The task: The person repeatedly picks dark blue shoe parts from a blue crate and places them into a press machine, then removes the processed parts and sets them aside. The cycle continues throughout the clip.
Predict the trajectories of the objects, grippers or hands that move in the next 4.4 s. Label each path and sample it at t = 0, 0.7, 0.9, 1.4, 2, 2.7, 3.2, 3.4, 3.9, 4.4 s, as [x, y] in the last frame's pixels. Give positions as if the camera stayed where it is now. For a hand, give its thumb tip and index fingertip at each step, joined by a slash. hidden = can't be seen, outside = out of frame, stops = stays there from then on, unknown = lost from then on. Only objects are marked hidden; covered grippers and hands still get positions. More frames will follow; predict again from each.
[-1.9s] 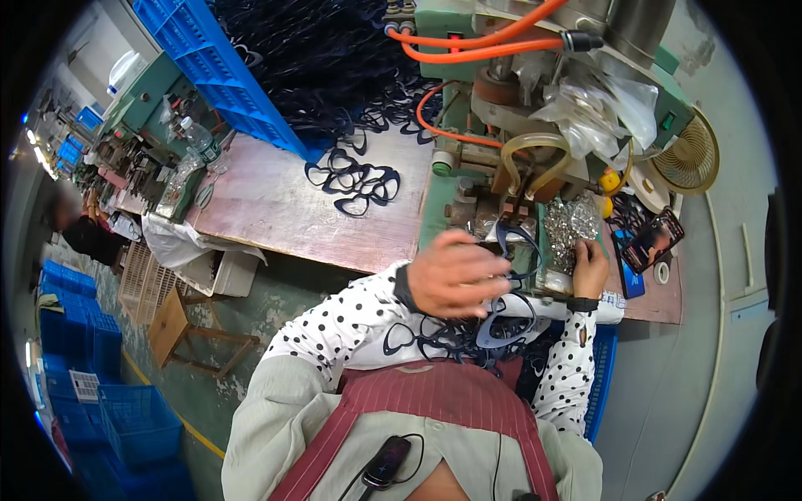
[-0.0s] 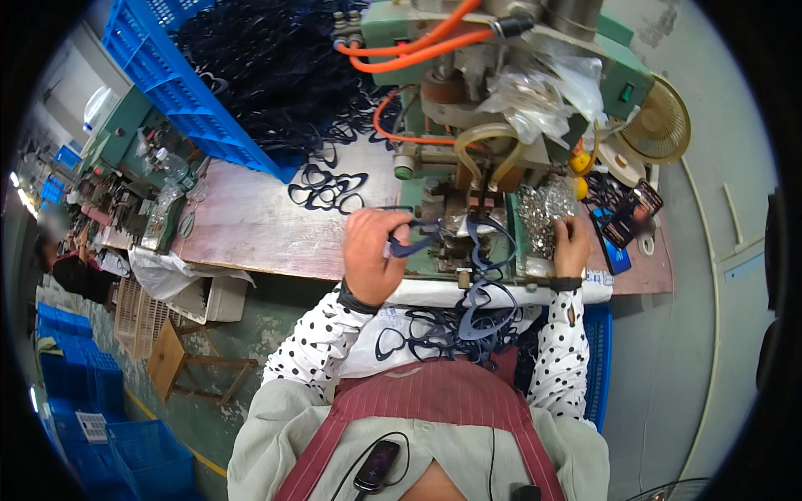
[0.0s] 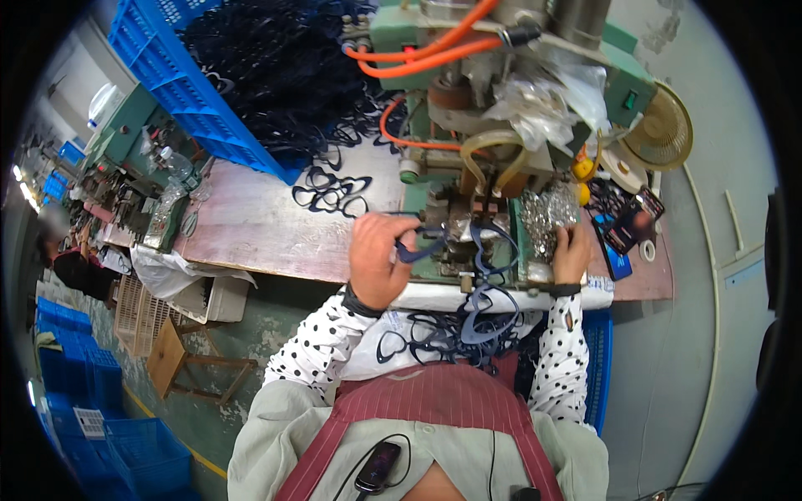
navy heart-shaped glasses frame: [419, 243] [426, 241] [429, 216] [483, 284] [492, 285] [485, 283] stops
bunch of navy glasses frames: hidden hidden hidden hidden hidden [273, 59] [273, 59] [273, 59] [275, 61] [337, 75]
left hand: [411, 239]/[412, 227] [418, 235]/[420, 222] [419, 206]/[421, 192] [468, 283]/[493, 275] [479, 291]/[506, 280] outside/[108, 499] [262, 68]/[254, 59] [275, 76]/[252, 53] [289, 78]/[282, 57] [349, 114]/[365, 108]
right hand: [559, 231]/[564, 232] [525, 221]/[525, 209] [494, 223]/[500, 203] [498, 218]/[522, 191] [560, 247]/[570, 238] [557, 234]/[560, 236] [563, 239]/[566, 239] [564, 246]/[569, 244] stops

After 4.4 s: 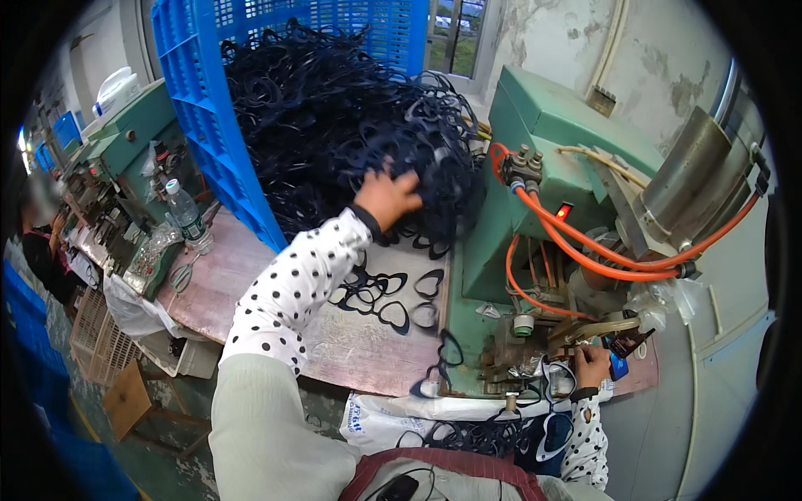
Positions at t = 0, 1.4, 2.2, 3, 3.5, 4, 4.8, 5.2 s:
navy heart-shaped glasses frame: hidden [394, 335] [451, 275] [511, 390] [511, 389] [505, 386] hidden hidden
navy heart-shaped glasses frame: hidden hidden hidden [466, 352] [466, 352] [407, 324] [528, 402] [517, 420]
bunch of navy glasses frames: [407, 163] [495, 319] stops
left hand: [397, 205]/[413, 201] [408, 351]/[391, 335] [517, 321]/[518, 308] [536, 410]/[563, 399] [525, 414]/[550, 403] [410, 336]/[420, 327] [540, 404]/[563, 393] [538, 430]/[562, 418]
right hand: [579, 349]/[583, 348] [573, 337]/[575, 331] [540, 352]/[557, 329] [580, 343]/[589, 333] [571, 344]/[572, 343] [577, 344]/[579, 340] [549, 352]/[559, 331] [542, 345]/[562, 319]

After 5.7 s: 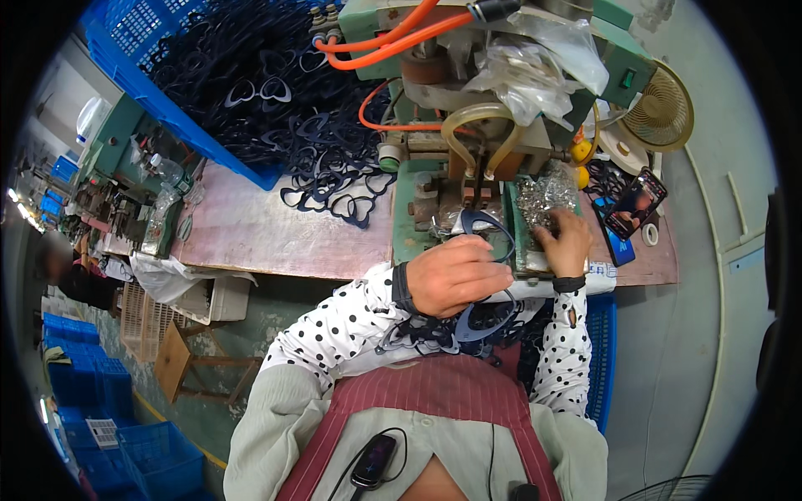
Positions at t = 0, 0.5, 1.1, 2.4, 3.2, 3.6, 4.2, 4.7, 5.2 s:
navy heart-shaped glasses frame: hidden hidden [358, 213] [491, 277] [488, 276] [488, 276] [488, 276] hidden hidden
navy heart-shaped glasses frame: hidden hidden hidden hidden hidden [378, 224] [385, 206] [465, 280] [489, 276]
left hand: [479, 290]/[509, 280] [388, 165]/[390, 149] [360, 214]/[367, 203] [486, 295]/[502, 274] [382, 243]/[386, 233] [382, 204]/[366, 213] [382, 206]/[377, 196] [462, 283]/[482, 272] [480, 285]/[502, 271]
right hand: [546, 225]/[555, 214] [556, 221]/[560, 219] [565, 219]/[568, 215] [561, 212]/[573, 198] [565, 223]/[566, 222] [568, 221]/[568, 216] [501, 220]/[501, 204] [479, 212]/[502, 183] [555, 226]/[564, 218]

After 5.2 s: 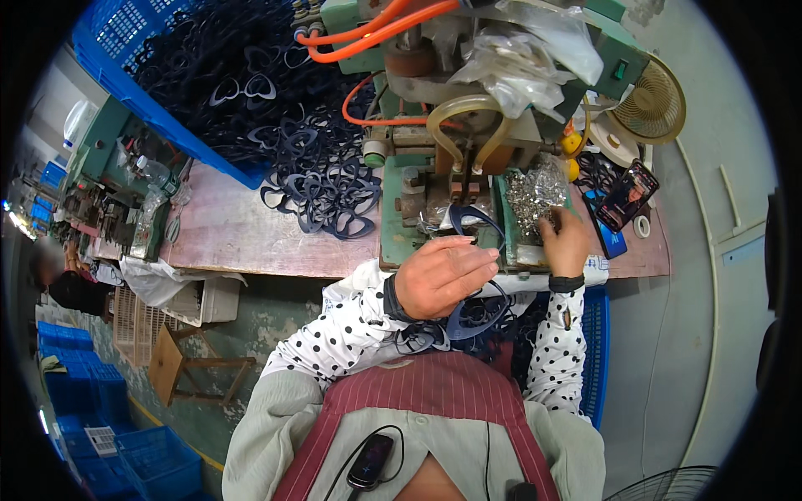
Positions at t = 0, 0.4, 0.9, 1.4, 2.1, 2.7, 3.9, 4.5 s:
navy heart-shaped glasses frame: hidden hidden [330, 198] [325, 203] [457, 272] [476, 272] [474, 273] hidden
navy heart-shaped glasses frame: hidden hidden hidden hidden hidden hidden [357, 214] [470, 300]
left hand: [470, 280]/[492, 266] [464, 292]/[479, 277] [340, 186]/[326, 196] [335, 183]/[330, 197] [448, 273]/[466, 260] [462, 283]/[485, 270] [356, 211]/[354, 208] [480, 317]/[493, 294]
right hand: [545, 220]/[554, 211] [542, 216]/[547, 215] [551, 212]/[554, 208] [501, 209]/[499, 197] [479, 202]/[501, 176] [531, 220]/[539, 213] [519, 206]/[519, 195] [467, 205]/[490, 177]

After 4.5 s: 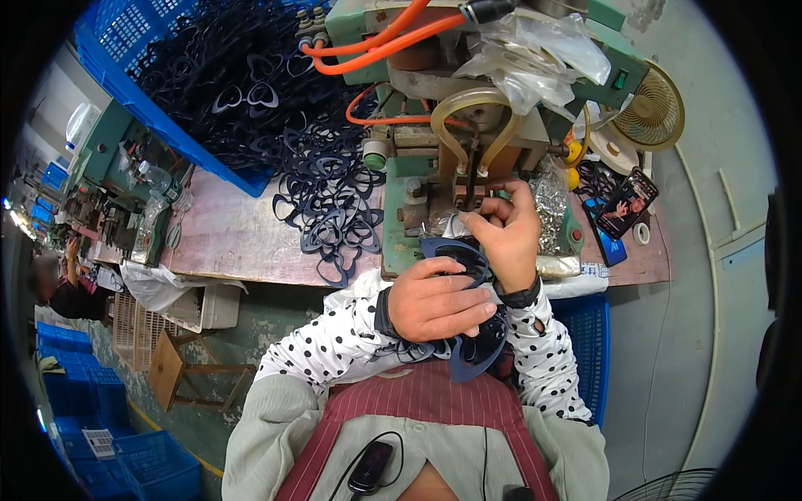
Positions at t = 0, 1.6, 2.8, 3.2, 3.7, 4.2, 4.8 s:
navy heart-shaped glasses frame: [469, 308] [484, 278] hidden hidden hidden hidden hidden
navy heart-shaped glasses frame: hidden [333, 235] [475, 281] [477, 281] [479, 277] [479, 277] hidden
navy heart-shaped glasses frame: hidden hidden hidden hidden [338, 230] [340, 216] [467, 287]
left hand: [478, 325]/[490, 303] [346, 250]/[333, 241] [464, 294]/[489, 283] [463, 291]/[488, 279] [364, 246]/[362, 241] [343, 217]/[343, 205] [471, 284]/[492, 269]
right hand: [464, 214]/[488, 185] [553, 222]/[553, 217] [521, 200]/[539, 178] [529, 233]/[536, 226] [549, 220]/[551, 218] [539, 214]/[539, 211] [474, 224]/[491, 196]

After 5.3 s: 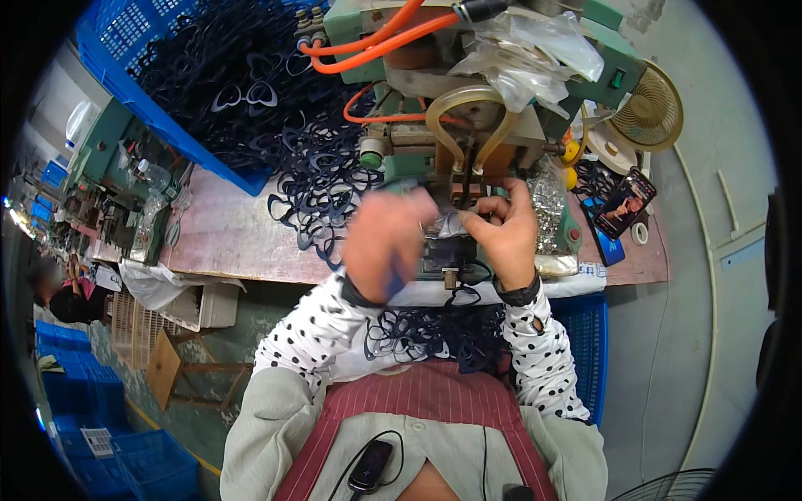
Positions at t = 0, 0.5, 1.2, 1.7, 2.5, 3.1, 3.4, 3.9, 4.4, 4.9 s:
navy heart-shaped glasses frame: [401, 238] [474, 279] [473, 277] [473, 277] [473, 277] hidden hidden hidden hidden hidden
navy heart-shaped glasses frame: hidden hidden hidden hidden [303, 192] [296, 180] [301, 228] [277, 237] [266, 255] [471, 276]
navy heart-shaped glasses frame: hidden hidden hidden hidden hidden [333, 245] [368, 253] [350, 246] [350, 235] [352, 223]
left hand: [423, 222]/[430, 204] [465, 292]/[494, 277] [457, 311]/[469, 286] [327, 229]/[320, 224] [312, 176]/[300, 155] [307, 184]/[313, 185] [328, 237]/[330, 221] [295, 236]/[295, 222] [280, 226]/[275, 212] [464, 292]/[486, 279]
right hand: [463, 215]/[490, 185] [520, 198]/[535, 180] [547, 218]/[546, 217] [552, 221]/[553, 218] [471, 219]/[486, 195] [447, 252]/[465, 230] [364, 290]/[376, 277] [370, 273]/[377, 274] [370, 285]/[383, 264] [547, 229]/[546, 224]

